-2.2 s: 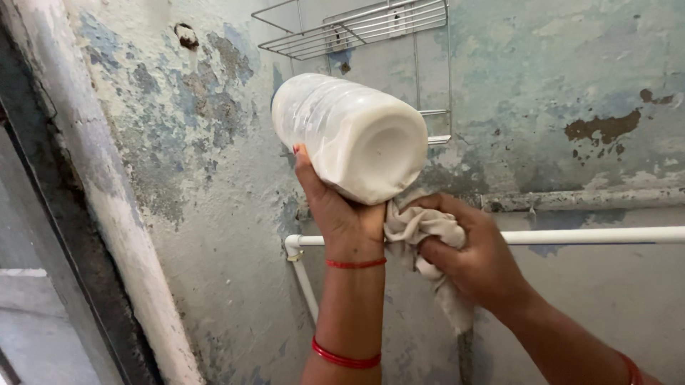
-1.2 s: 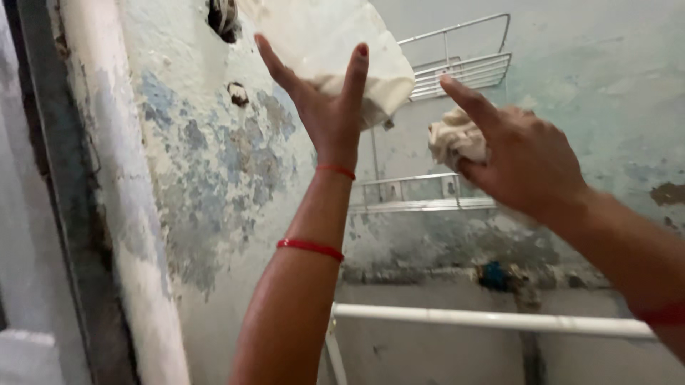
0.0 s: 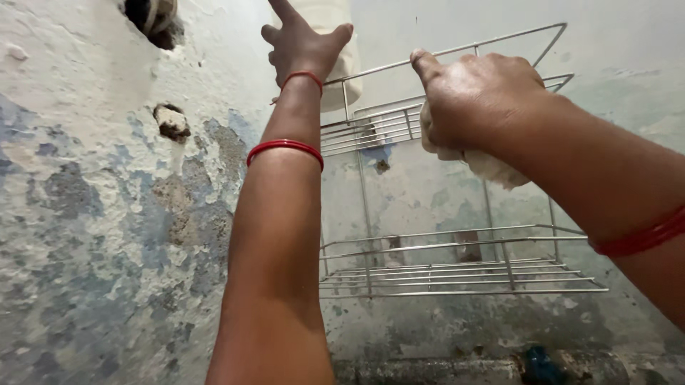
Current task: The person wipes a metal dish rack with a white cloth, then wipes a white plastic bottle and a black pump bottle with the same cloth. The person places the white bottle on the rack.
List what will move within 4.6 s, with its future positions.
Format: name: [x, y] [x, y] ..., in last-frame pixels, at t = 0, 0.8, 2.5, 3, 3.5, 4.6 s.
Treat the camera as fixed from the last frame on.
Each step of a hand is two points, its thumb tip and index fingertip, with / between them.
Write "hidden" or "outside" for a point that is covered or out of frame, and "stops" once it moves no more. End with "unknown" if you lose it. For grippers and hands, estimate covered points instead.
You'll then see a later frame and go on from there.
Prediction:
white plastic bottle: [326, 43] [332, 81] hidden hidden hidden hidden
white cloth: [473, 158] [474, 163] hidden hidden outside outside
left hand: [346, 32]/outside [352, 79]/[282, 18] unknown

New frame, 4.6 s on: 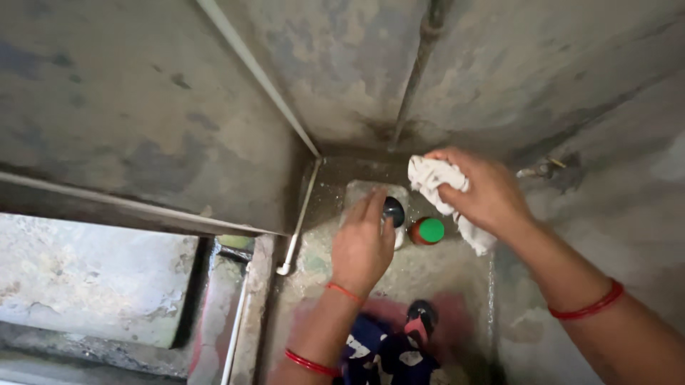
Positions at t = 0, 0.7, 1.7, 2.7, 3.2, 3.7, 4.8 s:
white cloth: [441, 192] [418, 213] [478, 217] hidden hidden hidden hidden
black pump bottle: [393, 212] [397, 210] [392, 218] hidden outside hidden hidden
left hand: [389, 221]/[382, 188] [399, 255]/[391, 238] [417, 250]/[387, 210] unknown
right hand: [442, 190]/[432, 155] [417, 221]/[413, 201] [451, 205]/[451, 184] unknown

